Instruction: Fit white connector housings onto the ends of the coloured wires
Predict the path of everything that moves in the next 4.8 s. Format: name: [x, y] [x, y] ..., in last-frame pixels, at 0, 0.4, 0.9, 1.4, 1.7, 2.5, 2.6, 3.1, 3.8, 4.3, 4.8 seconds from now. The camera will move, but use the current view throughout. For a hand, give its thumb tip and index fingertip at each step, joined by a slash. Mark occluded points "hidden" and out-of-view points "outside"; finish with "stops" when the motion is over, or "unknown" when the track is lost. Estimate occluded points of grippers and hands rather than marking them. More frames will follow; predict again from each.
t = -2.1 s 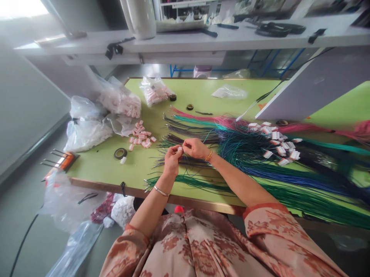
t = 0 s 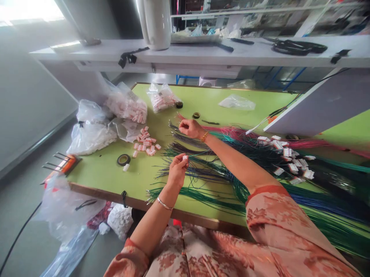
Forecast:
pink wire: [185, 125] [193, 149] [211, 148] [210, 149] [213, 149] [214, 149] [214, 149] hidden hidden hidden hidden
left hand: [188, 158]/[185, 155] [188, 157]/[184, 154] [189, 157]/[185, 154] [190, 158]/[185, 155] [190, 158]/[186, 155] [192, 160]/[188, 157] [191, 160]/[187, 157] [187, 154]/[185, 151] [177, 153]/[181, 149] [160, 151]/[161, 148] [152, 156]/[155, 152]
right hand: [180, 129]/[181, 131] [192, 153]/[193, 152] [192, 157]/[192, 157] [190, 158]/[190, 159] [191, 159]/[191, 160] [191, 159]/[192, 160] [191, 159]/[192, 160] [193, 165]/[192, 153] [263, 143]/[261, 139] [268, 143]/[266, 137] [181, 187]/[180, 186]

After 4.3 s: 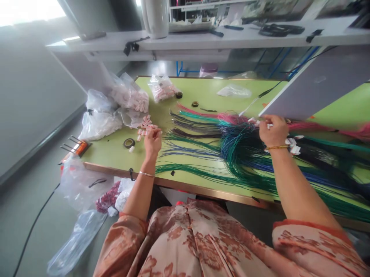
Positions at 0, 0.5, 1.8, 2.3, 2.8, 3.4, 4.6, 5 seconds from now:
white connector housing: hidden hidden [146, 160] [152, 159] [159, 160] [161, 160] [161, 166] [162, 165]
green wire: hidden [175, 163] [162, 151] [158, 160] [164, 161] [166, 161] [177, 167] [178, 167]
left hand: [161, 132]/[162, 131] [154, 139]/[156, 136] [146, 158]/[146, 155] [153, 160]/[152, 155] [158, 162]/[158, 155] [163, 162]/[162, 158] [164, 167]/[162, 163] [164, 166]/[163, 163]
right hand: [258, 122]/[257, 118] [181, 164]/[180, 164] [165, 153]/[165, 154] [159, 163]/[161, 163] [166, 164]/[169, 166] [168, 165]/[171, 167] [177, 152]/[177, 154] [177, 149]/[176, 150]

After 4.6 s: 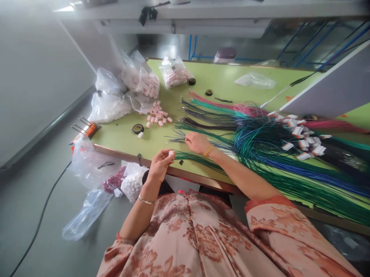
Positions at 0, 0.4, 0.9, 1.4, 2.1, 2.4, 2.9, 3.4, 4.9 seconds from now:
white connector housing: [171, 154] [172, 152] [170, 151] [170, 145] [176, 144] [176, 144] [176, 146] [178, 147] [182, 141]
blue wire: [184, 139] [184, 139] [183, 130] [174, 138] [181, 144] [182, 145] [181, 147] [182, 148] hidden
left hand: [174, 155]/[172, 151] [175, 154]/[173, 150] [173, 153]/[171, 150] [173, 146]/[171, 143] [179, 146]/[176, 142] [179, 146]/[176, 143] [181, 147]/[177, 144] [182, 146]/[177, 144] [186, 141]/[182, 140]
right hand: [187, 141]/[186, 143] [187, 138]/[185, 138] [184, 133]/[184, 134] [176, 138]/[177, 139] [183, 149]/[185, 149] [184, 149]/[185, 150] [182, 150]/[185, 151] [183, 150]/[185, 152] [200, 129]/[199, 130]

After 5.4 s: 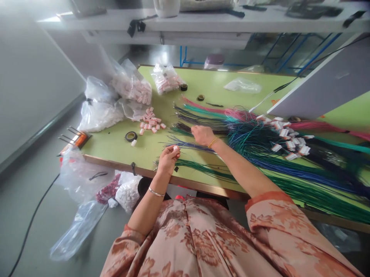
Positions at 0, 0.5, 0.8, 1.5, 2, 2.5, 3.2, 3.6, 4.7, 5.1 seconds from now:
white connector housing: [176, 148] [175, 148] [175, 148] [173, 145] [176, 145] [177, 145] [179, 144] [179, 144] [177, 141] [181, 138]
dark green wire: [190, 134] [182, 128] [182, 122] [180, 141] [181, 145] [182, 146] hidden hidden hidden hidden
black wire: hidden hidden hidden hidden hidden hidden [189, 127] [191, 127] [182, 128] [186, 137]
left hand: [179, 148]/[176, 147] [179, 148]/[176, 147] [179, 148]/[176, 147] [177, 146]/[174, 143] [178, 147]/[175, 142] [181, 147]/[177, 144] [183, 144]/[179, 142] [183, 144]/[179, 143] [181, 142]/[178, 140] [184, 139]/[180, 136]
right hand: [193, 133]/[192, 133] [183, 129]/[182, 130] [183, 122]/[183, 123] [181, 143]/[182, 144] [184, 149]/[184, 150] [182, 150]/[185, 153] [192, 129]/[191, 128] [193, 125]/[192, 126] [183, 128]/[184, 130] [187, 140]/[188, 140]

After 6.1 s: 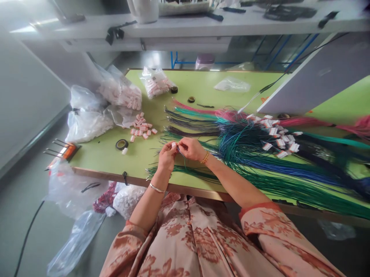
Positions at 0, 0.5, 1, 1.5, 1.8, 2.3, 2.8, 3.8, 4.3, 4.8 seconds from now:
dark brown wire: hidden hidden [182, 122] [181, 122] [183, 121] [171, 119] [182, 137] [183, 143] [182, 144] [182, 141]
right hand: [179, 146]/[180, 150] [179, 146]/[179, 148] [184, 123]/[183, 125] [183, 124]/[184, 125] [184, 121]/[183, 122] [172, 121]/[171, 122] [184, 138]/[184, 140] [185, 145]/[186, 149] [183, 145]/[184, 149] [184, 139]/[184, 142]

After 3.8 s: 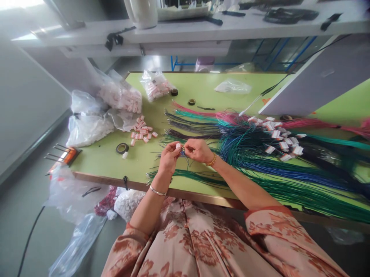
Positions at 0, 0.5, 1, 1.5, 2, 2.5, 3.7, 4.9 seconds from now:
right hand: [186, 149]/[187, 153] [184, 149]/[185, 153] [185, 143]/[185, 146] [191, 125]/[189, 125] [191, 123]/[191, 122] [189, 124]/[189, 126] [188, 122]/[188, 123] [186, 115]/[184, 116]

